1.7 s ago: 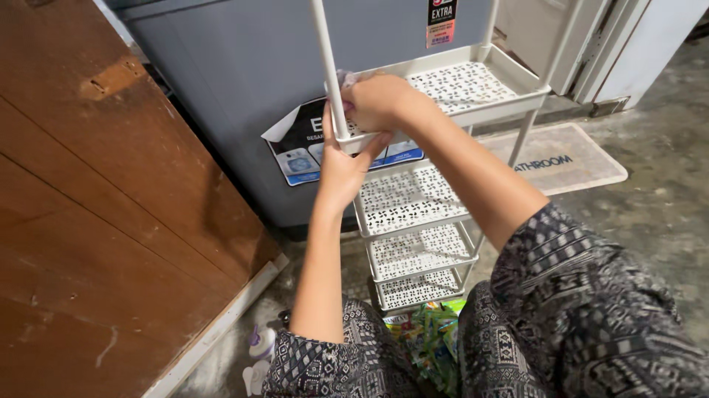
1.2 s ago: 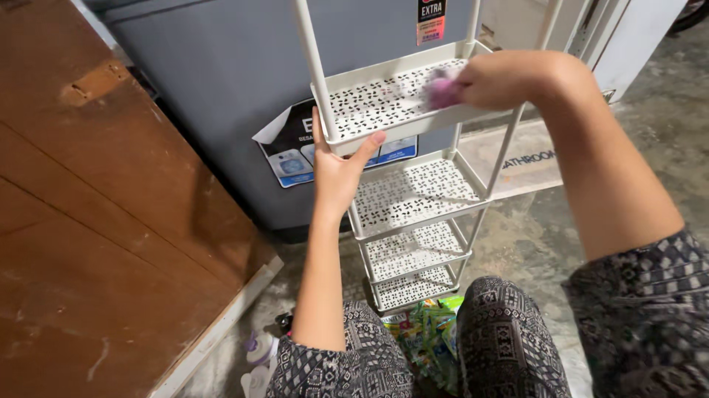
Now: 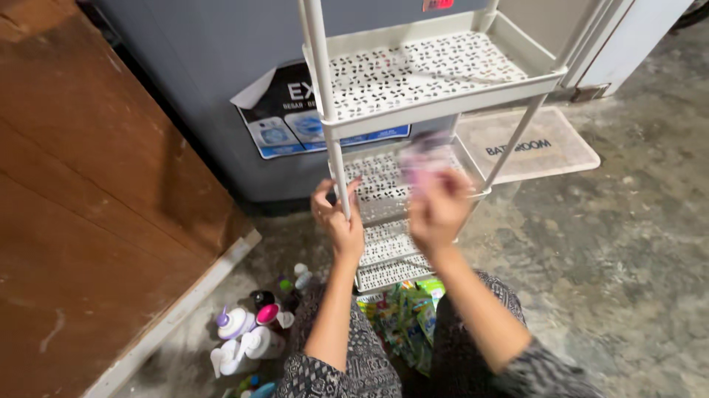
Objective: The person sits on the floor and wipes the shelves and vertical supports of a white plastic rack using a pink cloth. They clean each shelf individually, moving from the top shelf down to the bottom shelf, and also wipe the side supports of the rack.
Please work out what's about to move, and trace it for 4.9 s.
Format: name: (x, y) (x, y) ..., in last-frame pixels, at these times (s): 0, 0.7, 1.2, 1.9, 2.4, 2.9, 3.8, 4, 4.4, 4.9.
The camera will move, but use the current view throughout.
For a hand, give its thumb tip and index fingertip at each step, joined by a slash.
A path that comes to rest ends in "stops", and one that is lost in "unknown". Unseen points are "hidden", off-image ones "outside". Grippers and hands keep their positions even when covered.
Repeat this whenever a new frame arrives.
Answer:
pink patterned cloth: (427, 164) (431, 170) (423, 144) (367, 167) (401, 154) (405, 155) (414, 159) (411, 152) (370, 179) (434, 152)
left hand: (353, 196)/(357, 183) (358, 198)/(329, 176) (366, 200)/(330, 174) (383, 215)/(345, 172) (386, 202)/(339, 158) (385, 217)/(340, 176) (399, 216)/(363, 179) (400, 214)/(354, 175) (399, 221)/(351, 179) (389, 221)/(346, 175)
right hand: (415, 191)/(416, 170) (409, 185)/(433, 165) (393, 164)/(424, 144) (363, 189)/(359, 164) (391, 163)/(404, 153) (389, 179)/(398, 161) (408, 164)/(410, 171) (401, 172)/(403, 163) (369, 192)/(358, 182) (402, 169)/(403, 156)

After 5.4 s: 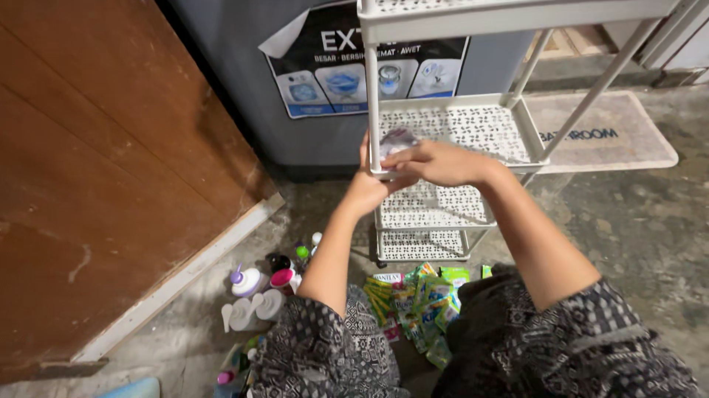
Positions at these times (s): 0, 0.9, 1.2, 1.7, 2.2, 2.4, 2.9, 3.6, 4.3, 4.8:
pink patterned cloth: (397, 143) (416, 113) (476, 109) (416, 160) (460, 150) (507, 134) (501, 108) (484, 101) (399, 155) (395, 167)
left hand: (415, 184)/(373, 129) (421, 174)/(380, 126) (421, 177)/(383, 129) (418, 178)/(390, 135) (419, 177)/(387, 136) (421, 177)/(392, 139) (421, 180)/(383, 132) (419, 176)/(392, 137) (415, 179)/(376, 127) (404, 164)/(376, 133)
right hand: (402, 168)/(385, 163) (395, 137)/(394, 118) (458, 122)/(464, 119) (427, 156)/(435, 159) (466, 154)/(472, 152) (488, 147)/(506, 151) (469, 119)/(483, 115) (461, 114)/(469, 109) (419, 143)/(408, 146) (387, 160)/(402, 139)

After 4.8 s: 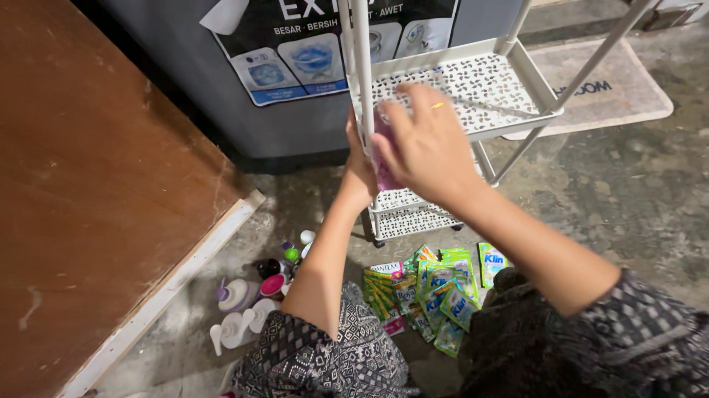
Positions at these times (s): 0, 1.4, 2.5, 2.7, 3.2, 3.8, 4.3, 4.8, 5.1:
pink patterned cloth: (383, 149) (468, 114) (438, 82) (497, 63) (386, 87) (387, 106) (438, 83) (529, 123) (362, 126)
left hand: (391, 141)/(354, 107) (413, 163)/(370, 116) (412, 161)/(377, 124) (414, 165)/(378, 120) (410, 167)/(362, 119) (407, 165)/(352, 108) (409, 159)/(353, 106) (408, 163)/(354, 108) (409, 163)/(364, 113)
right hand: (373, 142)/(388, 114) (451, 134)/(484, 132) (446, 96)/(446, 89) (491, 67)/(511, 65) (366, 126)/(359, 92) (378, 143)/(354, 122) (437, 111)/(431, 70) (465, 119)/(473, 102) (369, 132)/(367, 119)

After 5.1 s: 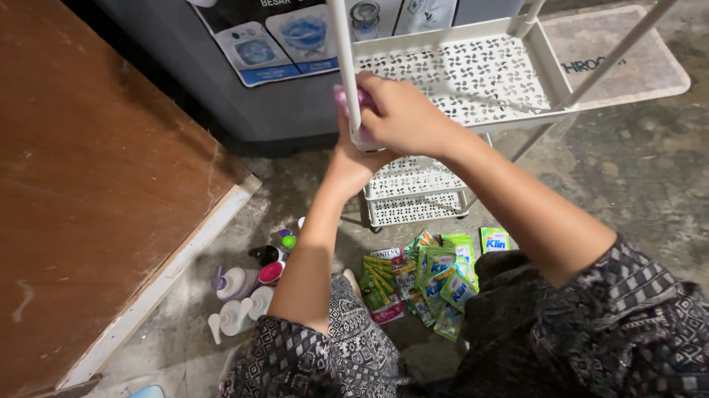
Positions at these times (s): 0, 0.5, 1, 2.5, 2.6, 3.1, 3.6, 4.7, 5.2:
pink patterned cloth: (354, 106) (475, 69) (476, 139) (435, 168) (436, 166) (412, 179) (429, 159) (460, 127) (474, 131)
left hand: (405, 147)/(358, 91) (403, 146)/(322, 93) (483, 178)/(464, 120) (428, 146)/(413, 110) (432, 157)/(422, 131) (416, 141)/(414, 144) (412, 137)/(407, 136) (416, 147)/(406, 115) (406, 138)/(404, 124)
right hand: (362, 113)/(359, 98) (478, 65)/(471, 46) (499, 100)/(470, 108) (469, 156)/(464, 153) (474, 144)/(466, 143) (474, 141)/(476, 166) (479, 132)/(465, 135) (544, 77)/(548, 90) (542, 54)/(549, 57)

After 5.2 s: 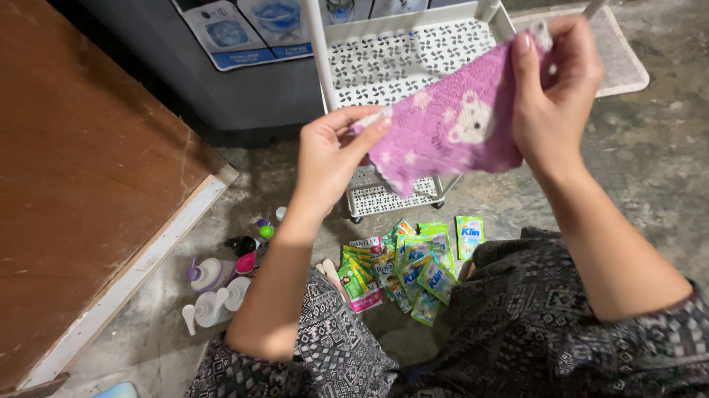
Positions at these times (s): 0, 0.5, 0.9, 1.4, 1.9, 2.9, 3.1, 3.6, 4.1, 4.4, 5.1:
pink patterned cloth: (452, 119) (420, 98) (391, 93) (468, 85) (408, 65) (455, 41) (402, 47) (373, 105) (487, 87) (391, 98) (482, 46)
left hand: (383, 125)/(382, 111) (382, 175)/(352, 182) (350, 149)/(337, 144) (355, 143)/(326, 124) (371, 137)/(315, 72) (382, 139)/(317, 70) (382, 142)/(318, 70) (362, 135)/(318, 73) (384, 139)/(313, 73) (372, 138)/(318, 75) (386, 139)/(316, 72)
right hand: (521, 42)/(528, 45) (411, 100)/(436, 72) (353, 129)/(374, 111) (452, 106)/(469, 92) (381, 100)/(386, 74) (396, 75)/(423, 30) (360, 87)/(368, 53) (347, 125)/(351, 108) (462, 96)/(467, 86) (363, 142)/(355, 117) (469, 130)/(438, 66)

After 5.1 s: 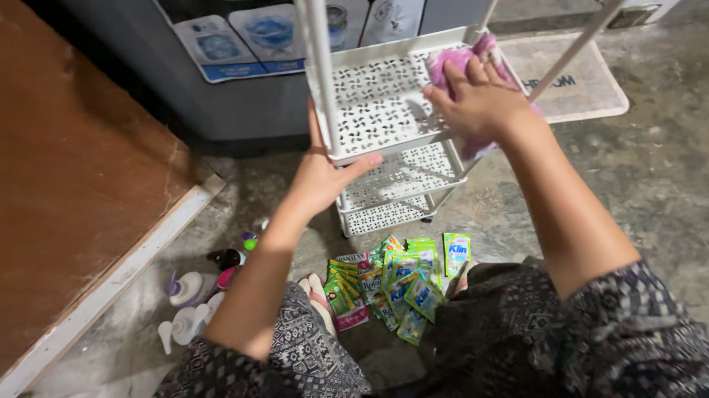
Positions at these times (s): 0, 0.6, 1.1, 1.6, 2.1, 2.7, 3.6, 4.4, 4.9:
pink patterned cloth: (470, 71) (373, 86) (468, 59) (413, 132) (436, 97) (357, 93) (453, 97) (448, 108) (411, 105)
right hand: (459, 151)/(427, 89) (321, 115)/(323, 86) (425, 87)/(437, 50) (348, 139)/(352, 123) (420, 118)/(421, 97) (328, 115)/(325, 81) (406, 117)/(440, 108) (434, 97)/(447, 104) (401, 102)/(405, 92)

